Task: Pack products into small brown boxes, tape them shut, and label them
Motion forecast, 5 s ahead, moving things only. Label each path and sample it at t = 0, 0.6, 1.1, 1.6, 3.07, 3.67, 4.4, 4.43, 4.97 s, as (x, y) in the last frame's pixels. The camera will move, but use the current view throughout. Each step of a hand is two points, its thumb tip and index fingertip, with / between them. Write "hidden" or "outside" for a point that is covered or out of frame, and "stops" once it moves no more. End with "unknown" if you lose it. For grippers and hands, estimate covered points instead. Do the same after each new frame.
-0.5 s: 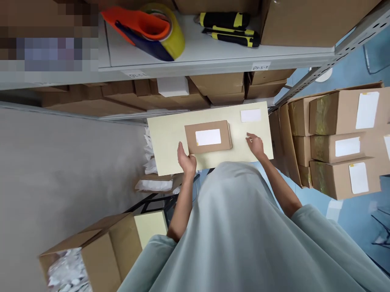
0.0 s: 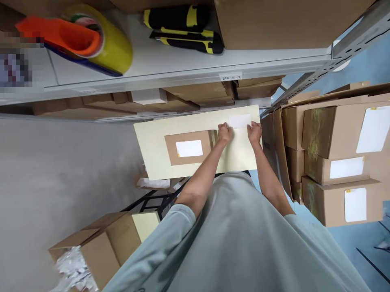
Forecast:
white label with yellow corner: (239, 121) (239, 121) (237, 121) (221, 123) hidden (220, 123) (221, 124) (221, 124) (220, 127)
left hand: (231, 128)/(231, 129) (230, 125)/(230, 127) (230, 124)/(228, 125) (216, 115)/(221, 121) unknown
right hand: (248, 125)/(249, 122) (248, 123)/(247, 123) (248, 121)/(246, 123) (229, 127)/(229, 117) (231, 127)/(228, 114) (233, 128)/(227, 114) (226, 127)/(227, 112) (226, 127)/(226, 112) (230, 127)/(227, 113)

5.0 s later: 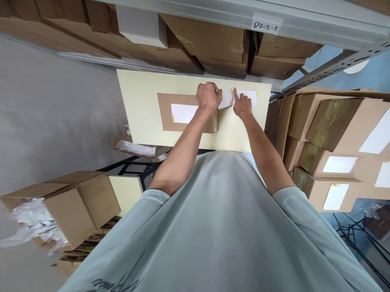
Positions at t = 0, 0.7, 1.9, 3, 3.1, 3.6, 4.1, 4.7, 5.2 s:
white label with yellow corner: (225, 99) (217, 104) (60, 145) (9, 145) (52, 148) (104, 149) (89, 144) (142, 135) (159, 142)
label backing paper: hidden hidden hidden hidden (34, 127) outside outside hidden hidden
left hand: (223, 87)/(220, 88) (201, 92)/(201, 102) (29, 150)/(47, 148) (9, 165)/(18, 162) (54, 146)/(54, 145) unknown
right hand: (234, 103)/(235, 87) (234, 102)/(237, 87) (54, 149)/(108, 152) (23, 160)/(31, 163) (51, 157)/(53, 161) (106, 164)/(115, 164) (91, 161)/(104, 163) (148, 155)/(149, 161) (165, 136)/(168, 134)

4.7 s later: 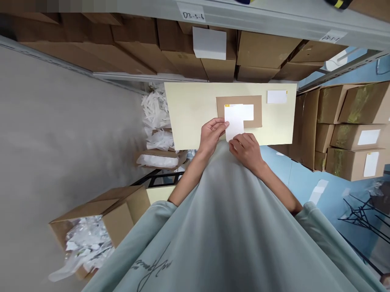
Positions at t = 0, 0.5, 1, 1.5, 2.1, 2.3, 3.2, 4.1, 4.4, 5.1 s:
white label with yellow corner: (234, 122) (250, 126) (253, 120) (254, 118) (249, 120) (246, 116) (241, 112) stops
left hand: (231, 121)/(224, 123) (246, 125)/(239, 127) (241, 125)/(229, 111) (240, 118)/(235, 118) (237, 117)/(232, 120) (233, 114)/(228, 117) (229, 114)/(227, 116) (227, 115)/(228, 117) (227, 114)/(228, 116) (232, 111)/(227, 114)
right hand: (233, 140)/(230, 147) (259, 118)/(254, 119) (265, 123)/(264, 126) (268, 123)/(270, 126) (262, 127)/(264, 129) (261, 118)/(262, 120) (252, 112)/(254, 114) (254, 113)/(254, 114) (254, 112)/(253, 114) (250, 108)/(253, 110)

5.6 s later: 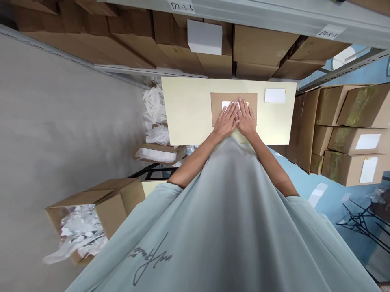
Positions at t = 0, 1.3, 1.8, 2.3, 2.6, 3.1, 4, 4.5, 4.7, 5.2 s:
small brown taped box: (234, 108) (246, 117) (249, 138) (283, 187) (328, 228) outside outside outside outside hidden
white label with yellow corner: (235, 107) hidden hidden hidden hidden hidden outside outside outside hidden
left hand: (239, 117)/(237, 105) (226, 123)/(222, 118) (233, 140)/(231, 140) (268, 179)/(265, 173) (312, 219)/(308, 210) outside outside/(389, 122) outside (367, 166)/(369, 163) (225, 244)/(227, 242)
right hand: (236, 114)/(237, 102) (265, 125)/(264, 116) (264, 148)/(267, 139) (289, 200)/(289, 193) (336, 235)/(329, 227) outside outside outside outside (257, 220)/(250, 200)

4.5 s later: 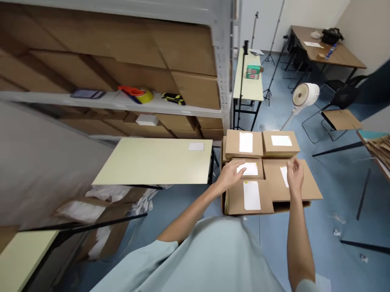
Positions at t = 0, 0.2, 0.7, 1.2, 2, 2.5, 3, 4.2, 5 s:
left hand: (244, 168)/(247, 163) (200, 178)/(203, 176) outside outside unknown
right hand: (287, 161)/(292, 158) (246, 174)/(253, 166) (21, 219)/(45, 204) outside unknown

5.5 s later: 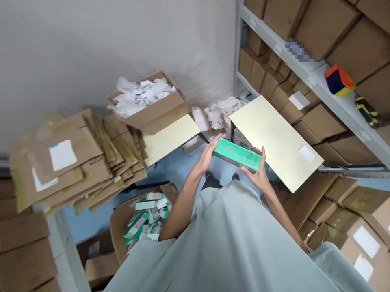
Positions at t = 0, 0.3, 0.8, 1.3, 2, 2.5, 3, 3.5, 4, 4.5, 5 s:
green and pink product box: (238, 155) (255, 149) (260, 129) (256, 128) (273, 130) (273, 121) (269, 121) (269, 123) (269, 120) (267, 124) (267, 123)
left hand: (218, 141)/(226, 136) (246, 125)/(250, 127) (266, 92)/(269, 96) (273, 95)/(269, 100) (279, 118)/(278, 119) (277, 112)/(274, 107) (270, 102)/(265, 105) (268, 104)/(265, 106) (268, 112)/(265, 107) (269, 107)/(262, 108) (268, 114)/(263, 108)
right hand: (241, 168)/(262, 146) (275, 153)/(286, 145) (272, 121)/(271, 126) (249, 111)/(253, 119) (279, 119)/(278, 121) (291, 103)/(305, 106) (290, 90)/(290, 97) (289, 91)/(288, 98) (287, 88)/(291, 94) (291, 90)/(288, 98) (285, 97)/(293, 103)

